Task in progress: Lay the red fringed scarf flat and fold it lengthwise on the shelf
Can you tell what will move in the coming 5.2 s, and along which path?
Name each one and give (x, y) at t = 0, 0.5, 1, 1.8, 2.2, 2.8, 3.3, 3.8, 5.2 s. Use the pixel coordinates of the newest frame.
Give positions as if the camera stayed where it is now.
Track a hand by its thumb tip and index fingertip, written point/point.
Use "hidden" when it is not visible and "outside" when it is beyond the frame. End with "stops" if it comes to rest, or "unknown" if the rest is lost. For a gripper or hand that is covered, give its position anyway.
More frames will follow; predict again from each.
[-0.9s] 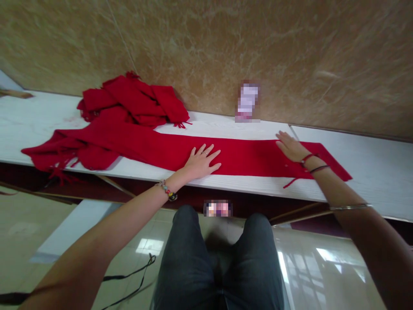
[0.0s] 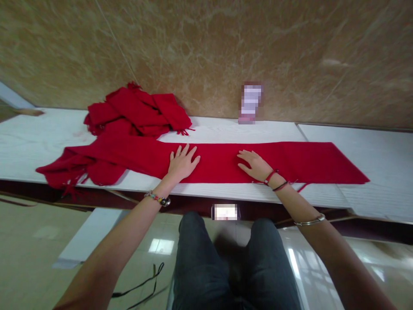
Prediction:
red fringed scarf: (206, 162) (205, 163) (207, 162) (208, 162) (207, 161) (207, 161) (206, 159) (193, 157) (211, 162)
right hand: (239, 165)/(234, 157) (233, 172)/(230, 159) (227, 174)/(223, 161) (247, 173)/(243, 160) (224, 159)/(222, 150) (238, 159)/(237, 147) (302, 146)/(295, 142) (273, 168)/(268, 156) (237, 167)/(234, 157)

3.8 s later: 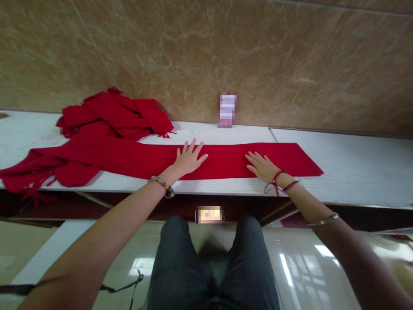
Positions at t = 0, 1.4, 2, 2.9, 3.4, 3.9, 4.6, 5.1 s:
red fringed scarf: (172, 158) (190, 163) (189, 162) (197, 162) (197, 162) (196, 157) stops
left hand: (204, 156)/(200, 144) (179, 167)/(182, 158) (178, 161)/(180, 155) (190, 161)/(192, 153) (190, 160)/(191, 153) (193, 171)/(198, 168) (195, 179)/(200, 172) (190, 174)/(198, 173)
right hand: (248, 166)/(244, 157) (215, 167)/(213, 158) (207, 178)/(201, 175) (209, 177)/(206, 177) (210, 178)/(207, 178) (213, 175)/(209, 175) (214, 178)/(211, 176) (213, 179)/(209, 175)

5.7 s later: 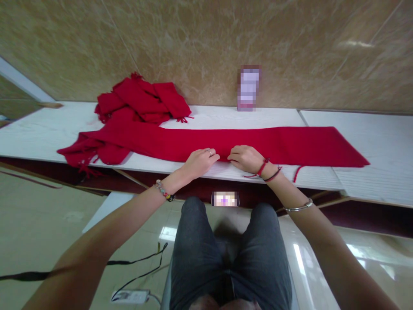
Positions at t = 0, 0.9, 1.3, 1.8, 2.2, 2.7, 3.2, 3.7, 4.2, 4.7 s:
red fringed scarf: (213, 140) (213, 140) (212, 141) (213, 141) (224, 145) stops
left hand: (214, 159)/(216, 160) (214, 159)/(218, 161) (219, 161)/(221, 162) (218, 165)/(224, 167) (221, 149)/(219, 136) (223, 151)/(218, 137) unknown
right hand: (230, 160)/(228, 162) (233, 161)/(229, 163) (233, 160)/(230, 164) (231, 163)/(228, 166) (229, 159)/(230, 144) (229, 145)/(230, 132) (248, 142)/(250, 133) (243, 141)/(245, 133) (232, 148)/(235, 137) (267, 140)/(270, 132)

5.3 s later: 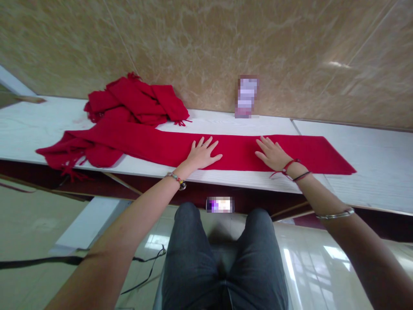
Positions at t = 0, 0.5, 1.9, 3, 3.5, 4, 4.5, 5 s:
red fringed scarf: (223, 151) (223, 152) (224, 151) (224, 151) (224, 152) (209, 157) (208, 153) (205, 153)
right hand: (256, 153)/(254, 142) (266, 160)/(263, 150) (257, 156)/(253, 145) (279, 145)/(277, 138) (308, 143)/(310, 139) (240, 171)/(235, 167) (227, 170)/(225, 171) (219, 169)/(216, 170)

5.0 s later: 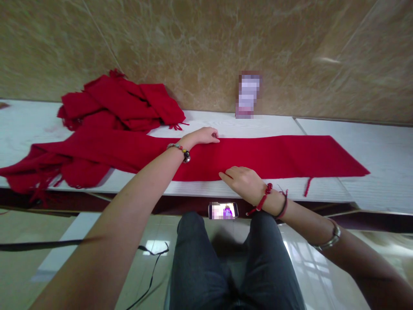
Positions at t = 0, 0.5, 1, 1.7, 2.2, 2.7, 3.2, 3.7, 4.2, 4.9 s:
red fringed scarf: (208, 159) (206, 159) (214, 151) (278, 151) (236, 149) (234, 149) (235, 151) (227, 149) (255, 159) (248, 147)
left hand: (218, 142)/(217, 142) (218, 140)/(219, 140) (225, 125)/(227, 126) (327, 93)/(335, 89) (323, 131)/(324, 131) (327, 130)/(326, 131) (325, 132)/(319, 132) (317, 127)/(306, 128) (295, 134)/(284, 132) (301, 172)/(304, 157)
right hand: (227, 179)/(222, 179) (220, 176)/(222, 182) (232, 168)/(231, 171) (403, 132)/(383, 135) (366, 166)/(352, 168) (359, 159)/(353, 152) (356, 164)/(350, 157) (328, 135)/(328, 134) (330, 137)/(324, 131) (321, 141)/(316, 135)

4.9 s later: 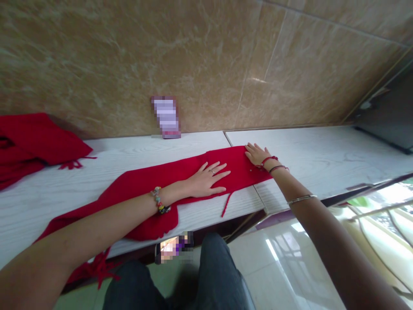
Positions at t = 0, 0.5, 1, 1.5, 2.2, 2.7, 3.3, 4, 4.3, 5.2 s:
red fringed scarf: (177, 173) (174, 174) (167, 175) (182, 191) (186, 179) (186, 177) (185, 180) (178, 184) (175, 183) (168, 190)
left hand: (226, 190)/(230, 173) (221, 186)/(223, 168) unknown
right hand: (246, 153)/(243, 147) (241, 166)/(239, 158) (242, 160)/(245, 153) (243, 169)/(241, 159) (204, 169)/(204, 158) (206, 168)/(209, 155) (209, 167)/(209, 156) (209, 168)/(208, 159) (186, 168)/(186, 159) (159, 177)/(148, 168)

